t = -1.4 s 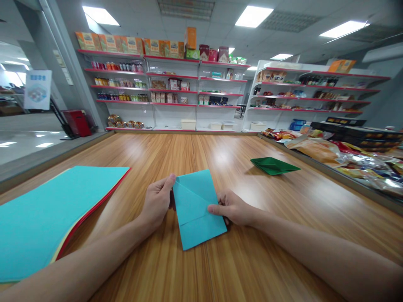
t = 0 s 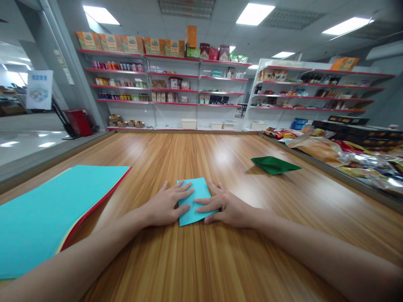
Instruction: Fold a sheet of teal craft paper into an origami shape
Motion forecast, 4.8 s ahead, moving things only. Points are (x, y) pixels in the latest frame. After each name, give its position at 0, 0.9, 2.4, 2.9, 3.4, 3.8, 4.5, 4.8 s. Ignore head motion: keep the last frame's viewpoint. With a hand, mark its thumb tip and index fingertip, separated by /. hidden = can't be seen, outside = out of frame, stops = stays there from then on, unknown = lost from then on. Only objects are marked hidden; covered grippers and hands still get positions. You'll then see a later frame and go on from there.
folded teal paper: (195, 201) (199, 214) stops
left hand: (190, 208)/(196, 190) (188, 241)/(204, 196) (190, 249)/(197, 194) (187, 250)/(198, 195) stops

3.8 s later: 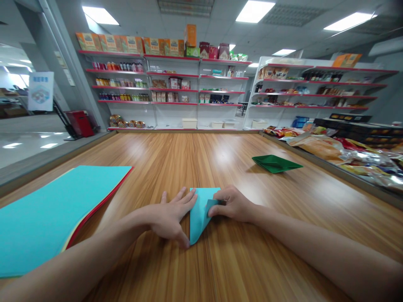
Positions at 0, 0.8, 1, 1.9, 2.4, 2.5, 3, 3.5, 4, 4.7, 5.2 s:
folded teal paper: (201, 211) (201, 211) (200, 212) (201, 212) (202, 214) (202, 213) (201, 213) (210, 184) (206, 189) stops
left hand: (191, 251)/(200, 194) (189, 248)/(198, 195) (189, 249)/(198, 194) (192, 248)/(202, 194) (202, 237)/(205, 196) (203, 240)/(205, 196) (202, 235)/(205, 196) (203, 195)/(201, 184) (200, 194)/(194, 193) (198, 191)/(189, 198) (189, 185)/(195, 178)
right hand: (207, 215)/(224, 213) (207, 215)/(224, 213) (207, 215)/(224, 212) (199, 203)/(220, 208) (200, 204)/(216, 209) (200, 204)/(217, 208) (200, 202)/(218, 208) (214, 179)/(216, 193) (214, 185)/(207, 187) (208, 194)/(208, 199) (209, 192)/(212, 203)

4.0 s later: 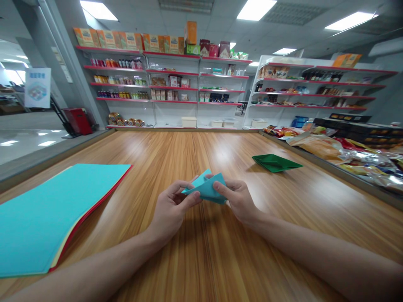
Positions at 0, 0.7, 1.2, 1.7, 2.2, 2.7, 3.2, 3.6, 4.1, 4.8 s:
left hand: (201, 193)/(195, 192) (200, 190)/(190, 197) (191, 184)/(196, 177) (187, 183)/(199, 178) (190, 184)/(200, 180) (201, 192)/(203, 183) (202, 193)/(204, 183) (200, 192)/(200, 182) (200, 196)/(201, 186) (197, 195)/(205, 193)
right hand: (215, 184)/(208, 186) (209, 193)/(209, 198) (210, 191)/(214, 202) (211, 189)/(218, 203) (212, 189)/(220, 203) (211, 189)/(222, 203) (211, 188)/(221, 203) (213, 187)/(221, 204) stops

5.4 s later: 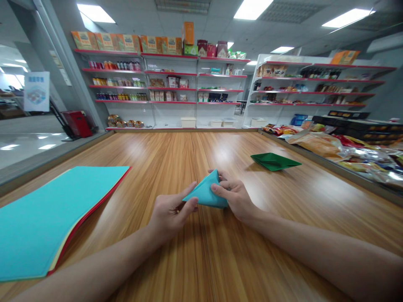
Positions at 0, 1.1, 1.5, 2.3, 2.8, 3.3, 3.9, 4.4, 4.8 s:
left hand: (193, 199)/(201, 191) (200, 197)/(204, 188) (202, 197)/(205, 189) (200, 200)/(206, 187) (195, 198)/(202, 187) (201, 200)/(205, 191) (197, 202)/(205, 189) (200, 200)/(204, 193) (200, 199)/(204, 195)

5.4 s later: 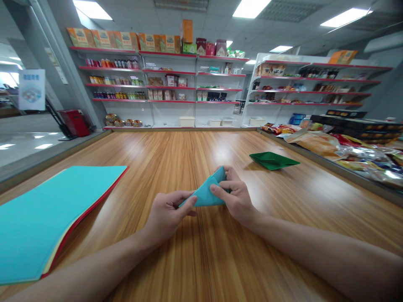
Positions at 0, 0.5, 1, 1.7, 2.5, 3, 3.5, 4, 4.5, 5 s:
folded teal paper: (207, 190) (208, 190) (208, 191) (208, 191) (206, 205) (207, 207) (204, 218) (203, 223) stops
left hand: (198, 198)/(201, 197) (198, 199)/(201, 197) (198, 198)/(201, 198) (200, 202)/(202, 201) (203, 208)/(200, 223) (202, 210)/(186, 228) (206, 218)/(191, 231) (197, 218)/(185, 233) (195, 222)/(186, 236) (202, 224)/(183, 233)
right hand: (212, 185)/(220, 201) (212, 185)/(221, 201) (212, 185)/(221, 202) (212, 187)/(220, 203) (208, 200)/(217, 212) (209, 196)/(217, 211) (206, 207)/(215, 218) (204, 212)/(214, 223) stops

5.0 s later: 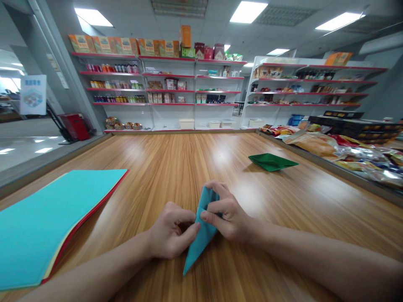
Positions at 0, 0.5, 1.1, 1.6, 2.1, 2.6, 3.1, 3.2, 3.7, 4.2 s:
folded teal paper: (202, 228) (203, 228) (191, 185) (194, 185) (199, 188) (197, 192) (194, 192) (195, 192) (195, 191) (194, 195)
left hand: (201, 227)/(182, 236) (201, 223)/(180, 234) (188, 191)/(186, 209) (190, 190)/(191, 209) (194, 193)/(194, 212) (193, 197)/(191, 218) (191, 197)/(187, 222) (191, 197)/(188, 222) (198, 202)/(193, 233) (198, 203)/(192, 248)
right hand: (202, 215)/(211, 226) (202, 214)/(212, 226) (204, 190)/(210, 190) (192, 211)/(199, 242) (195, 208)/(205, 238) (198, 213)/(206, 237) (201, 207)/(212, 228) (200, 207)/(212, 229) (201, 209)/(216, 232) (199, 212)/(214, 233)

